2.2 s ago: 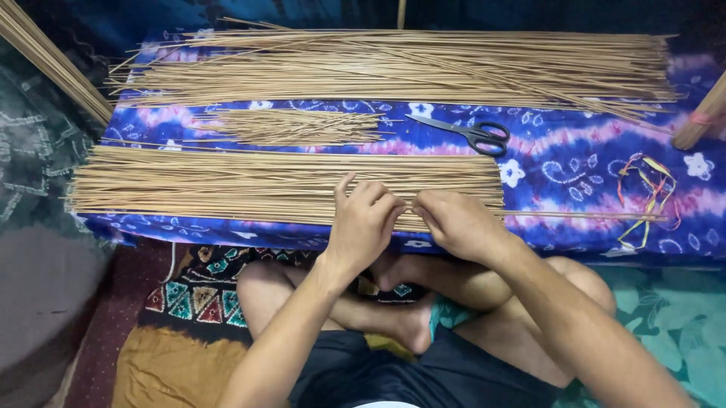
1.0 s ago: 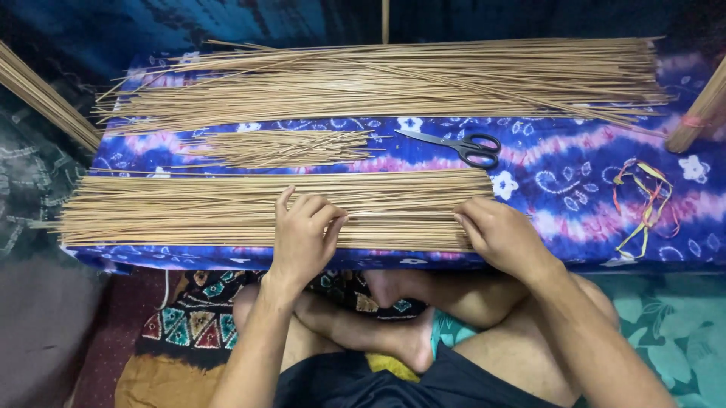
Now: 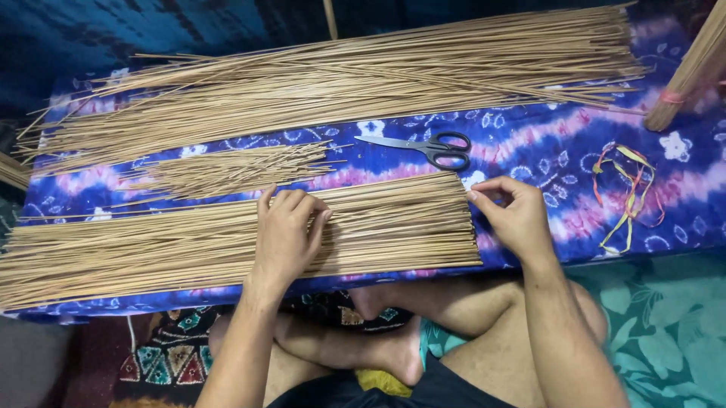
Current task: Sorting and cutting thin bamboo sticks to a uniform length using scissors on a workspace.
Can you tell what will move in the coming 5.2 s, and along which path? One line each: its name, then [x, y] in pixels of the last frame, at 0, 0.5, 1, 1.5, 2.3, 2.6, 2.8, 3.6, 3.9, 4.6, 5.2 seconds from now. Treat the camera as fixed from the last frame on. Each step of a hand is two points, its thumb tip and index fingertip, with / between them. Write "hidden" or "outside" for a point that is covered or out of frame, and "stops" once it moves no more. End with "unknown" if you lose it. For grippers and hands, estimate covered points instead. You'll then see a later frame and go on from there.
left hand: [327, 212]/[323, 214] [323, 219]/[319, 218] [320, 212]/[315, 215] [325, 217]/[319, 217] [304, 250]/[285, 219] [312, 254]/[293, 221] [312, 254]/[294, 221] [313, 254]/[294, 222] [303, 251]/[285, 223] [260, 180]/[263, 167] [266, 179]/[267, 163]
right hand: [469, 198]/[471, 191] [470, 205]/[467, 196] [468, 197]/[466, 190] [466, 201]/[465, 194] [493, 206]/[485, 182] [466, 235]/[476, 189] [462, 236]/[476, 191] [474, 233]/[477, 188] [487, 223]/[485, 182] [349, 214]/[350, 185] [356, 125]/[355, 118]

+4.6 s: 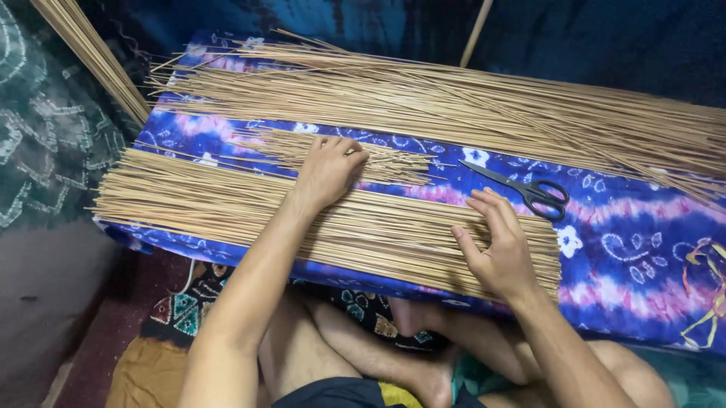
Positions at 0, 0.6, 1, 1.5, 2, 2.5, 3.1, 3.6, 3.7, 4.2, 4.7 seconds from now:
long thin bamboo stick: hidden hidden [403, 135] [293, 143] [318, 216] [321, 222] [313, 208] [316, 212] [316, 211] [318, 213] [330, 219]
left hand: [358, 169]/[366, 158] [367, 170]/[375, 156] [372, 172]/[377, 161] [396, 182]/[407, 171] [379, 217]/[385, 220] [456, 247]/[456, 251] [436, 226]/[432, 231] [424, 248]/[430, 237] [424, 248]/[430, 237] [425, 248]/[429, 237] [431, 241]/[443, 241]
right hand: [453, 227]/[464, 201] [458, 146]/[460, 140] [461, 141]/[463, 143] [483, 156]/[480, 155] [492, 227]/[492, 225] [488, 260]/[484, 253] [557, 256]/[554, 251] [558, 256]/[558, 252] [561, 256]/[560, 251] [559, 259]/[558, 257] [570, 266]/[574, 257]

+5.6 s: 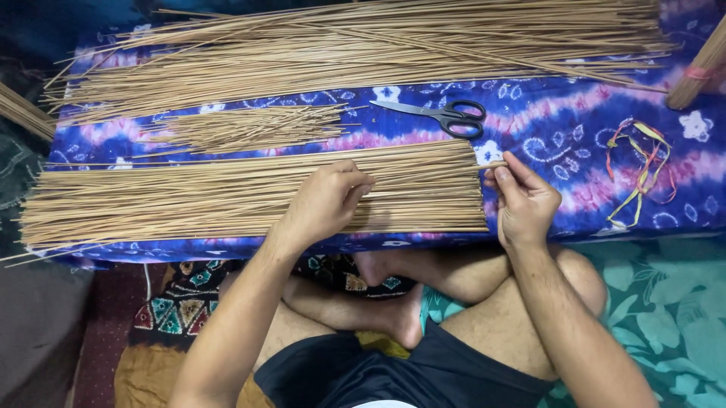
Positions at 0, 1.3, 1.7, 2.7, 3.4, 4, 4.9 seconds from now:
long thin bamboo stick: [261, 202] [234, 223] [291, 214] [430, 206] [452, 216] [410, 218] [410, 234]
thin bamboo measuring stick: [272, 201] [279, 217] [354, 211] [481, 211] [506, 227] [452, 245] [444, 268]
left hand: [364, 189]/[370, 191] [364, 215]/[361, 214] [362, 211]/[357, 217] [345, 208]/[348, 202] [351, 216]/[357, 205] [340, 191]/[340, 176] [353, 176]/[352, 147]
right hand: [500, 174]/[512, 155] [402, 218]/[397, 216] [420, 221]/[417, 219] [450, 214]/[437, 210] [443, 232]/[432, 226] [431, 226]/[416, 229] [420, 239]/[408, 239]

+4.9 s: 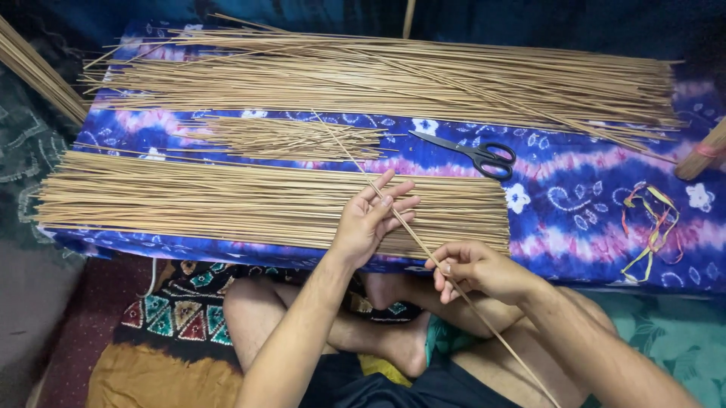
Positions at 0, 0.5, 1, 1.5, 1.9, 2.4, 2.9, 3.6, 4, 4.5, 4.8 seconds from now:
black-handled scissors: [471, 153] [471, 153] [474, 151] [472, 174] [426, 192] [417, 197] [422, 196] [474, 149] [476, 157] stops
long thin bamboo stick: [436, 262] [430, 260] [429, 253] [434, 260] [441, 272] [441, 274] [437, 274] [459, 301] [469, 296] [513, 246] [462, 213]
thin bamboo measuring stick: [467, 299] [464, 300] [460, 289] [464, 293] [469, 306] [468, 308] [461, 306] [460, 298] [475, 297] [513, 246] [462, 215]
left hand: [389, 198]/[390, 170] [380, 194]/[386, 173] [384, 195]/[393, 180] [388, 194]/[396, 181] [392, 202]/[403, 190] [395, 210]/[407, 196] [395, 211]/[411, 199] [379, 205]/[390, 190] [373, 201]/[381, 185] [312, 175]/[315, 157] [251, 175]/[250, 156]
right hand: [444, 268]/[430, 267] [471, 207]/[466, 195] [498, 170]/[496, 156] [476, 202]/[499, 186] [444, 224]/[472, 203] [440, 215]/[466, 198] [445, 214]/[470, 198] [490, 164]/[506, 157] [503, 176]/[503, 167] [438, 221]/[431, 238] [461, 220]/[469, 238]

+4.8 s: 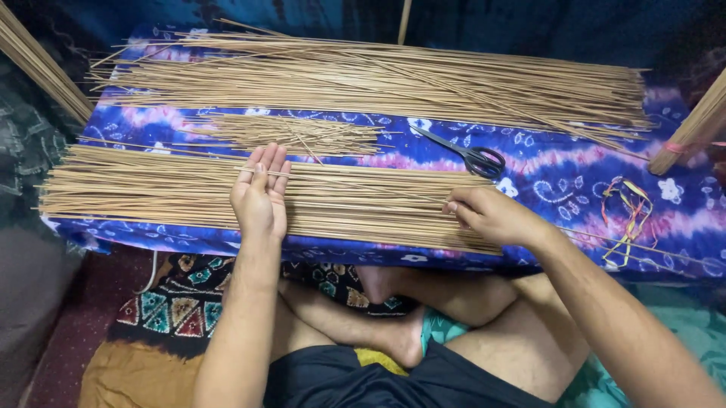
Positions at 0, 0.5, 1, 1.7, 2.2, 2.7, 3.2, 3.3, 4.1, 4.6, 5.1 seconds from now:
long thin bamboo stick: [454, 202] [464, 220] [427, 211] [318, 201] [295, 171] [304, 168] [308, 167] [308, 167] hidden hidden hidden
thin bamboo measuring stick: [454, 204] [464, 222] [427, 212] [318, 202] [295, 172] [304, 169] [308, 168] [308, 168] hidden hidden hidden
left hand: [258, 165]/[257, 148] [409, 222]/[412, 208] [347, 204]/[349, 204] [387, 212]/[389, 209] [369, 175]/[369, 177] [376, 179]/[376, 178] [373, 184]/[373, 183] [373, 185]/[374, 180] [377, 190]/[381, 180] stops
right hand: [452, 208]/[459, 225] [435, 217]/[433, 223] [471, 219]/[468, 220] [447, 216]/[448, 223] [511, 198]/[499, 193] [504, 195]/[503, 187] [502, 198]/[502, 189] [502, 197]/[500, 190] [506, 196]/[499, 188] [497, 198]/[494, 194] [496, 203]/[497, 197]

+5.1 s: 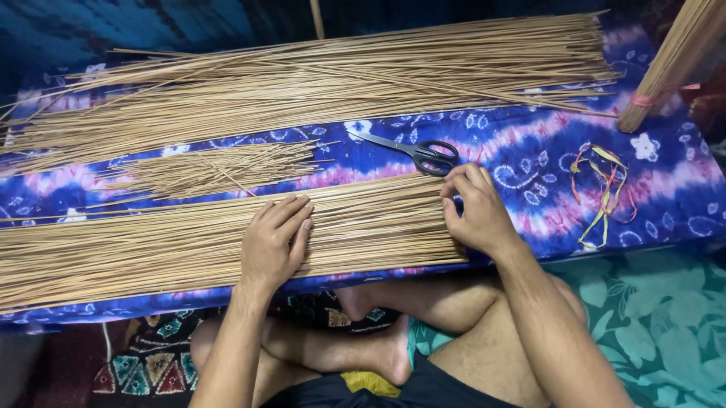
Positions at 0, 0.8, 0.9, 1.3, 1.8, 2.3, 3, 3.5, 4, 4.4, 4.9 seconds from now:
left hand: [309, 222]/[313, 206] [309, 222]/[313, 206] [309, 222]/[313, 206] [309, 223]/[314, 207] [308, 223]/[313, 207] [320, 227]/[315, 202] [331, 235]/[327, 212] [232, 201]/[241, 201] [247, 197]/[246, 198] [253, 184]/[250, 183] [280, 148]/[279, 141]
right hand: [446, 202]/[445, 197] [466, 200]/[453, 193] [466, 200]/[453, 193] [467, 200]/[454, 190] [463, 200]/[450, 178] [454, 194]/[444, 172] [451, 167]/[453, 150] [415, 192]/[417, 180] [375, 189]/[377, 179] [362, 156]/[365, 146] [367, 107]/[365, 102]

